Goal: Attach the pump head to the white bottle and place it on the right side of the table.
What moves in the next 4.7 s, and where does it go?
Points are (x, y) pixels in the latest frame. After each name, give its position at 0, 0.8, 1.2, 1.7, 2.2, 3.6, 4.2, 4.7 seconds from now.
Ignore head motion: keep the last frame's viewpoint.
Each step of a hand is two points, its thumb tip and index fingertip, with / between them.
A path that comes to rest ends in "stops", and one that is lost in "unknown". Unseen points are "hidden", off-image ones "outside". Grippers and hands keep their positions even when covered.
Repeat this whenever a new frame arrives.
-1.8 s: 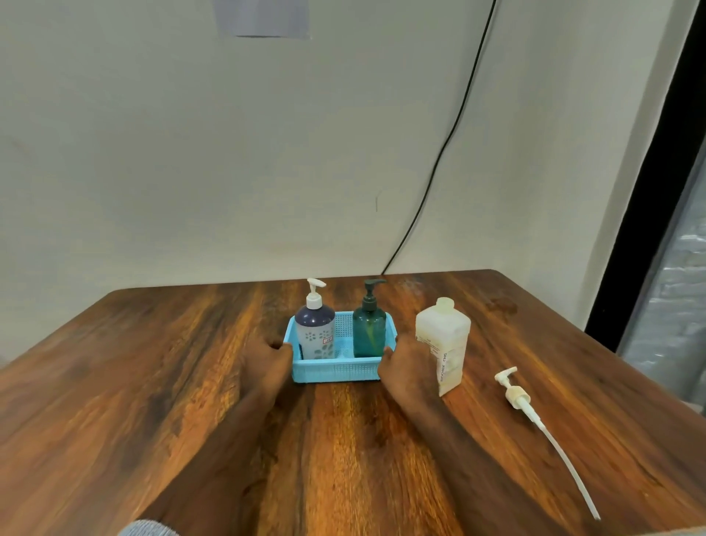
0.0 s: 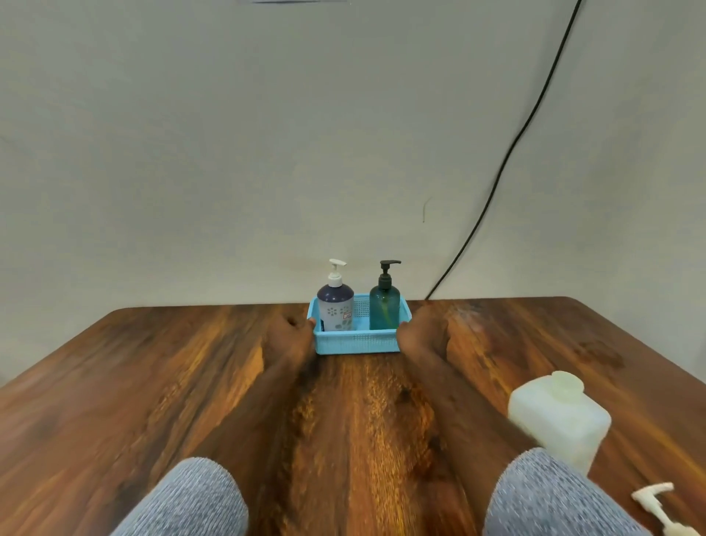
white rectangular bottle: (557, 425) (541, 436) (529, 428) (492, 407) (465, 396) (485, 419) stops
white pump head with tube: (673, 524) (673, 524) (644, 508) (645, 309) (654, 271) (497, 342) (495, 341) (490, 339)
left hand: (312, 318)/(305, 323) (606, 500)/(514, 413) (586, 498)/(503, 400) (526, 464)/(467, 390) (487, 442)/(442, 376) (515, 462)/(467, 390) stops
right hand: (404, 320)/(415, 317) (622, 527)/(607, 500) outside/(678, 505) (687, 326)/(699, 310) outside (529, 369)/(563, 327) (510, 370)/(548, 329) (502, 366)/(530, 329)

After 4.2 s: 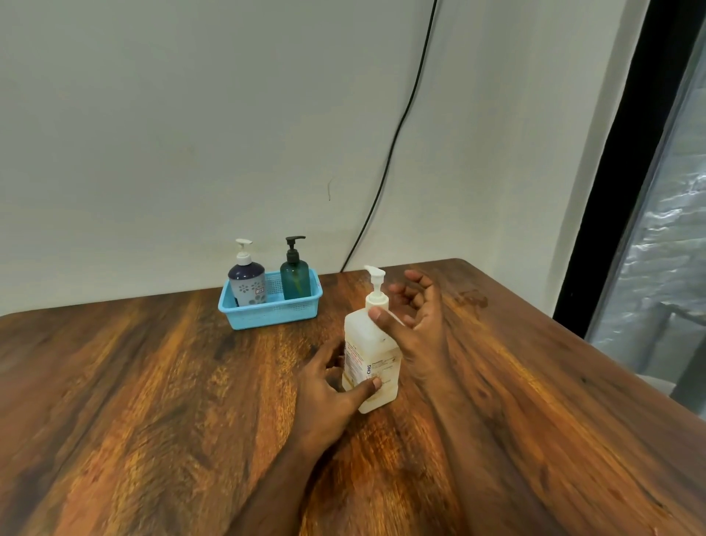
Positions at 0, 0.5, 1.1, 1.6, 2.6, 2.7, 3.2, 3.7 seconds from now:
white rectangular bottle: (373, 358) (371, 357) (372, 359) (372, 358) (371, 360) (371, 360) (375, 358) (471, 286)
white pump head with tube: (377, 294) (373, 293) (374, 298) (371, 297) (371, 298) (370, 299) (374, 298) (476, 243)
left hand: (383, 379)/(349, 333) (382, 379)/(349, 333) (375, 383)/(353, 336) (372, 382)/(355, 332) (365, 381)/(353, 338) (366, 382)/(353, 338) (370, 385)/(352, 338) (418, 305)/(407, 292)
right hand: (369, 308)/(401, 275) (367, 308)/(387, 276) (368, 305)/(377, 292) (371, 303)/(369, 288) (366, 307)/(371, 289) (366, 306)/(372, 289) (377, 366)/(389, 316) (470, 295)/(482, 264)

